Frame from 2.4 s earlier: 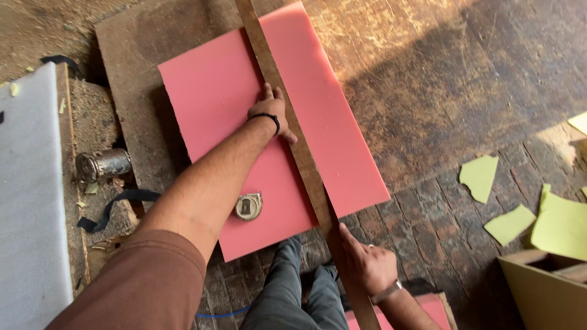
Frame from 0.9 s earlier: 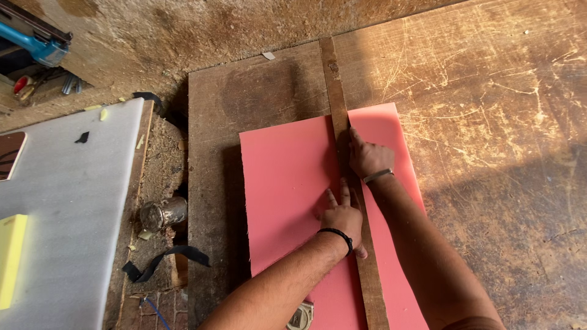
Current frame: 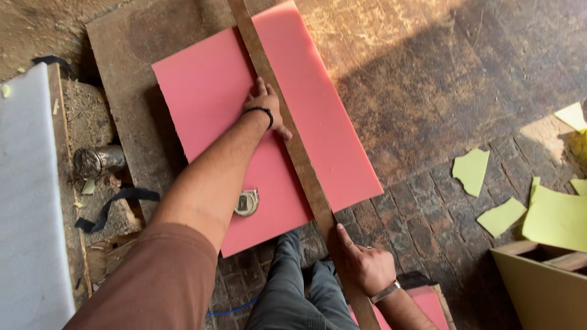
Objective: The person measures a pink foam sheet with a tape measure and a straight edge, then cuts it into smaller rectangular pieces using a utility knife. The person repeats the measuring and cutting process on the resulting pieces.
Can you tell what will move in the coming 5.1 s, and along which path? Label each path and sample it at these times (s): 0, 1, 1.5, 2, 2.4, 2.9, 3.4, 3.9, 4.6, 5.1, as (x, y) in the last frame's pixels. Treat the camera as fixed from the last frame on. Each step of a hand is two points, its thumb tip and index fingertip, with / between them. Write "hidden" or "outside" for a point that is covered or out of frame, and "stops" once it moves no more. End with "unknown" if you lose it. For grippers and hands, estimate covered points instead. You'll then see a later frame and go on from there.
pink foam sheet: (266, 128) (266, 128) (266, 128) (271, 141) (287, 151) (283, 170) (291, 178) (297, 163) (301, 161) (292, 179)
long wooden straight edge: (300, 160) (305, 164) (426, 109) (505, 82) (501, 19) (472, 49) stops
tape measure: (246, 203) (232, 195) (193, 184) (146, 171) stops
long flat metal blade: (333, 218) (327, 186) (474, 154) (559, 111) (507, 70) (348, 106) (305, 140) (232, 246) (262, 225) (377, 182)
left hand: (289, 141)/(265, 82) (243, 199)/(224, 175) (188, 176)/(169, 165) (392, 143)/(344, 122) (368, 214)/(364, 170) (260, 281)/(235, 310) (271, 256)/(272, 248) (274, 259)/(273, 257) (272, 255)/(272, 255) (262, 264)/(268, 262)
right hand: (343, 254)/(339, 223) (351, 238)/(345, 236) (472, 208)/(471, 207) (553, 160)/(553, 158) (526, 122)/(523, 123) (388, 136)/(384, 134) (363, 170)/(354, 164) (268, 229)/(248, 231) (288, 213)/(266, 222) (412, 168)/(391, 175)

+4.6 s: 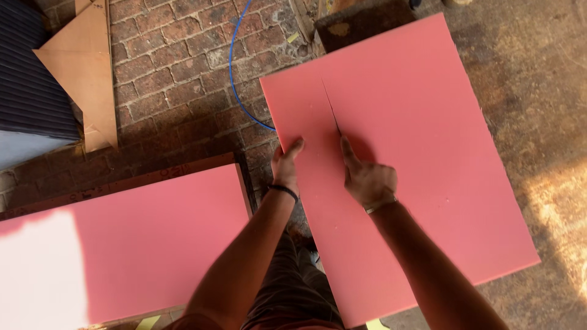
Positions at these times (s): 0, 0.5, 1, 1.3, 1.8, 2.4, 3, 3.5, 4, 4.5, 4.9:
pink foam sheet: (399, 170) (380, 163) (375, 149) (394, 164) (420, 179) (419, 178) (419, 170) (413, 164) (410, 167) (402, 158) (395, 156)
long flat metal blade: (338, 131) (382, 264) outside (412, 256) (335, 88) (349, 106) (365, 137) (379, 191) (392, 235) (375, 209) (373, 223)
left hand: (301, 141)/(298, 138) (291, 128)/(287, 130) (283, 121)/(281, 118) (298, 131)/(296, 133) (316, 152)/(311, 146) (321, 150)/(314, 145) (325, 142)/(319, 137) (319, 136)/(314, 133) (319, 135)/(308, 127) (332, 182)/(305, 149) (328, 182)/(299, 148)
right hand: (351, 163)/(344, 137) (398, 303)/(393, 281) outside (427, 305)/(439, 290) (355, 129)/(351, 106) (363, 135)/(358, 114) (374, 163)/(369, 140) (389, 224)/(387, 198) (398, 259)/(396, 236) (383, 237)/(380, 214) (381, 244)/(377, 225)

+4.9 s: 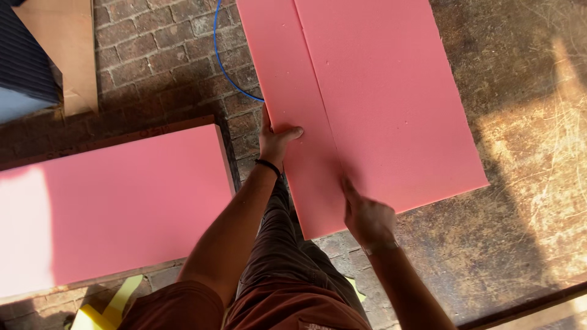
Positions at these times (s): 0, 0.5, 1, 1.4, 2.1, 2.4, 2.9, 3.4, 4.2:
pink foam sheet: (360, 96) (355, 90) (359, 100) (381, 93) (381, 93) (423, 83) (460, 80) (484, 97) (480, 72)
long flat metal blade: (342, 176) (359, 226) (371, 238) (347, 218) (322, 165) (504, 169) (586, 116) (498, 121) (519, 125)
left hand: (299, 132)/(272, 98) (295, 125)/(264, 95) (295, 124)/(268, 95) (244, 130)/(223, 106) (258, 160)/(254, 150) (294, 78)/(287, 59) (335, 147)/(328, 148) (380, 85)/(384, 49) outside
right hand: (348, 196)/(346, 178) (371, 259)/(368, 232) (387, 275)/(381, 249) (366, 267)/(365, 242) (339, 221)/(340, 209) (455, 216)/(457, 212) (505, 162)/(506, 157) (448, 167)/(452, 165) (445, 150)/(449, 145)

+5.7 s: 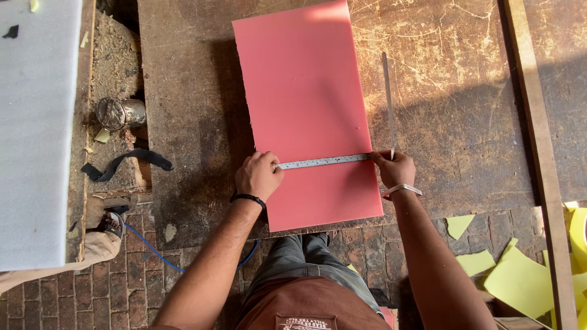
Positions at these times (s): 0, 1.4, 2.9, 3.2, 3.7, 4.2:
tape measure: (273, 168) (281, 167) (281, 170) (280, 171) (274, 142) (269, 81)
long flat metal blade: (389, 105) (333, 213) (328, 214) (327, 216) (348, 197) (325, 155)
left hand: (278, 170)/(274, 164) (278, 166)/(273, 164) (278, 166)/(272, 164) (279, 167)/(274, 168) (271, 135)/(271, 136) (261, 64)/(261, 65)
right hand: (374, 154)/(376, 157) (331, 218)/(336, 191) (328, 220)/(331, 194) (327, 222)/(329, 197) (344, 204)/(350, 177) (321, 158)/(327, 132)

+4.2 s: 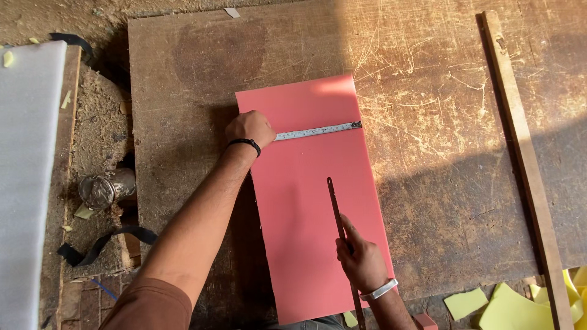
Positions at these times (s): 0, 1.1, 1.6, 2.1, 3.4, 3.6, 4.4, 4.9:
tape measure: (269, 138) (273, 138) (272, 138) (274, 138) (273, 132) (273, 134) (272, 129) (347, 174)
long flat metal blade: (342, 238) (329, 184) (329, 179) (330, 179) (332, 199) (343, 216) (345, 209) (512, 261)
left hand: (268, 134)/(267, 134) (273, 135)/(269, 134) (273, 136)/(269, 136) (273, 135)/(269, 135) (272, 128)/(269, 129) (271, 130)/(270, 131) (276, 127)/(271, 127) (350, 172)/(348, 170)
right hand: (338, 241)/(343, 213) (326, 183)/(327, 157) (329, 183)/(326, 157) (329, 180)/(326, 157) (329, 197)/(330, 174) (339, 209)/(347, 188) (339, 208)/(352, 185) (493, 262)/(494, 262)

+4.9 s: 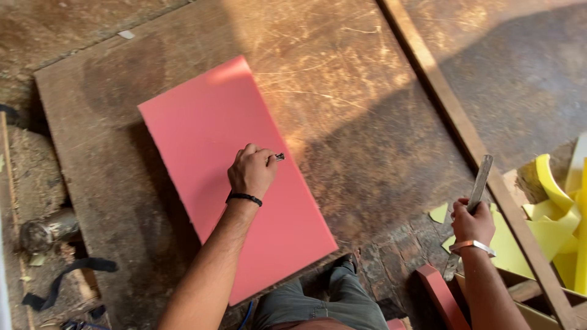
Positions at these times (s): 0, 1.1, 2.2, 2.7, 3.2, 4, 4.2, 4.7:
long wooden straight edge: (482, 160) (377, 156) (238, 176) (246, 186) (247, 191) (245, 186) (241, 180) (240, 177)
tape measure: (271, 159) (157, 231) (145, 241) stops
long flat metal blade: (475, 197) (401, 248) (302, 275) (300, 279) (299, 284) (295, 274) stops
left hand: (272, 156)/(271, 156) (168, 224)/(164, 221) (251, 168)/(215, 140) stops
right hand: (457, 204)/(461, 204) (395, 264)/(403, 278) (307, 295)/(319, 297) (298, 300)/(315, 311) (299, 302)/(313, 314) (297, 300)/(313, 307) (299, 294)/(308, 289) (301, 296)/(310, 298)

